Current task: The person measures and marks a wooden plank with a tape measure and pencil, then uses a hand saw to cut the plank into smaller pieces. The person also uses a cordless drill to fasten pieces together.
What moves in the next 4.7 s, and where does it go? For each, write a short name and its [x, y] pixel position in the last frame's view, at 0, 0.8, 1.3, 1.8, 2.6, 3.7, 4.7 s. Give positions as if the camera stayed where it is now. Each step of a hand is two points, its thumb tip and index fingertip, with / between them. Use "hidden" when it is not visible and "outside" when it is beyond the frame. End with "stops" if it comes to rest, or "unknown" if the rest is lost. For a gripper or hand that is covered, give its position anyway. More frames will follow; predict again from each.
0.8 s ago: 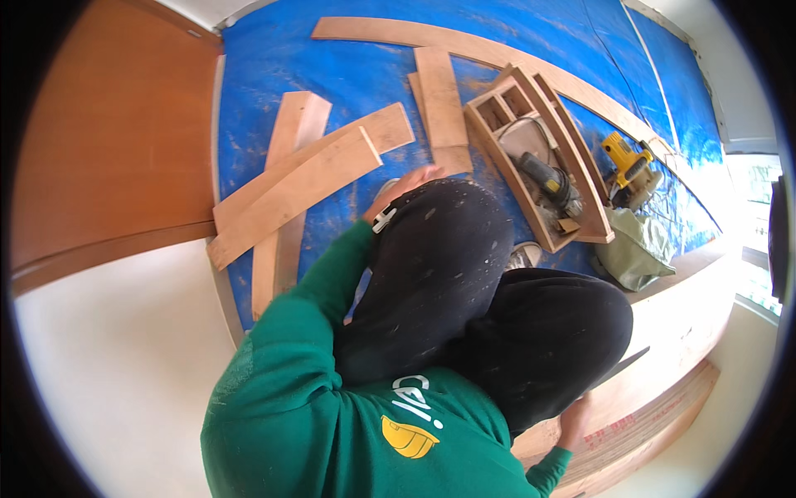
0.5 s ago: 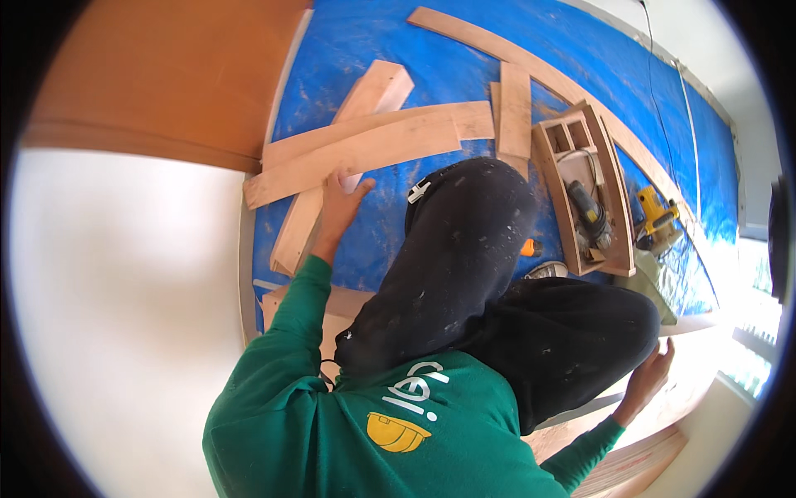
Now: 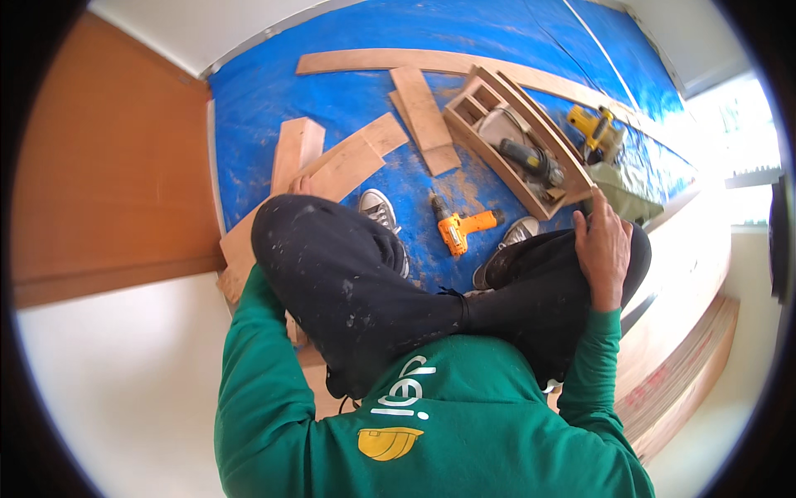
thin curved plywood plank: [326, 163] [424, 111] [410, 134] stops
left hand: [318, 202]/[306, 171] [421, 149]/[475, 126] [416, 149]/[444, 126] [462, 114]/[463, 114] [455, 130]/[451, 132] [434, 111]/[435, 107] [440, 102]/[439, 92]
right hand: [583, 214]/[599, 187] [515, 227]/[533, 184] [514, 241]/[533, 192] [543, 235]/[557, 176] [556, 227]/[574, 172] [655, 281]/[676, 269] [568, 385]/[575, 384]

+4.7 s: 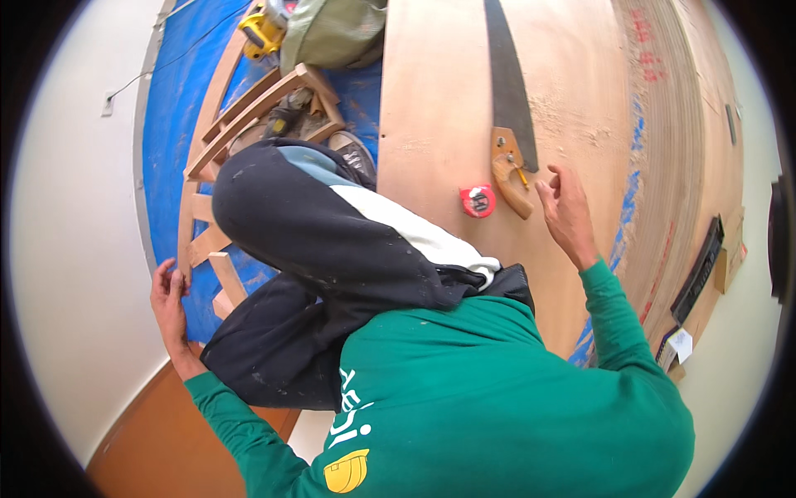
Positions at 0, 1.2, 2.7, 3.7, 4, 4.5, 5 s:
thick tapered plywood plank: [230, 281] [230, 281] [230, 281] [230, 281] [254, 295] [269, 313] [270, 322]
orange cordless drill: hidden [322, 223] [294, 235] [282, 229] [286, 230] [286, 228] [277, 228]
left hand: [175, 269]/[173, 259] [264, 217]/[264, 214] [278, 209]/[277, 208] [239, 271]/[242, 267] [224, 277]/[231, 276] [266, 268]/[275, 268] [276, 268]/[281, 270]
right hand: [541, 186]/[551, 170] [338, 211]/[319, 208] [313, 232]/[313, 215] [302, 233]/[301, 214] [306, 233]/[305, 214] [306, 233]/[305, 214] [296, 231]/[299, 217]

